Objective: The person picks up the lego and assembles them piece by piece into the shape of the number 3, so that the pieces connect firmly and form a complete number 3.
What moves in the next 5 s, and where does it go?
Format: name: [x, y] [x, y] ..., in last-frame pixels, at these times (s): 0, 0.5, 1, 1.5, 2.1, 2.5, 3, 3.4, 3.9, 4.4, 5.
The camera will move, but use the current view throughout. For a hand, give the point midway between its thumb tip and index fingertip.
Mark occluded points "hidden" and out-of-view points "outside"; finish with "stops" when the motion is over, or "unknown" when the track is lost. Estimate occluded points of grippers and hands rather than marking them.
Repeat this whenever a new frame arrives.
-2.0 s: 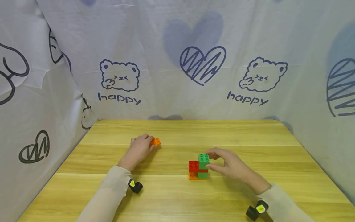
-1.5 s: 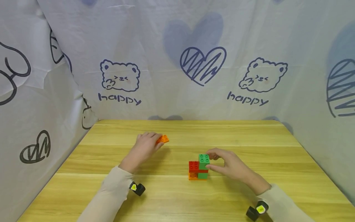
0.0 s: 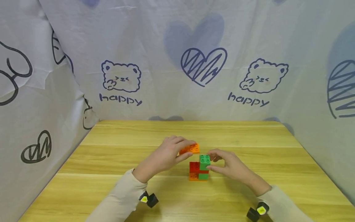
flat orange lego plate: [190, 149] [199, 153] [201, 156] [202, 157] [203, 159] [202, 159] [200, 158] stops
left hand: [192, 148] [200, 152] [202, 154] [203, 156] [203, 157] [203, 157] [201, 157] [199, 157] [189, 157] [188, 164] [188, 167]

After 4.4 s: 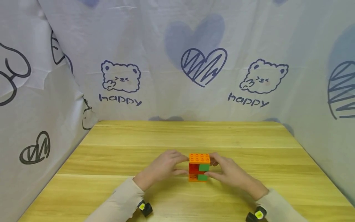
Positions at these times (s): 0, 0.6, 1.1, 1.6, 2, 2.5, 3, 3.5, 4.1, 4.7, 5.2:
flat orange lego plate: [200, 158] [199, 159] [198, 154] [198, 150] stops
green, red and orange lego stack: [199, 172] [199, 172] [199, 170] [199, 168] [200, 166] [200, 164] stops
left hand: [188, 164] [188, 168] [189, 166] [190, 163] [190, 162] [190, 159] stops
right hand: [202, 163] [201, 163] [202, 158] [203, 155] [203, 153] stops

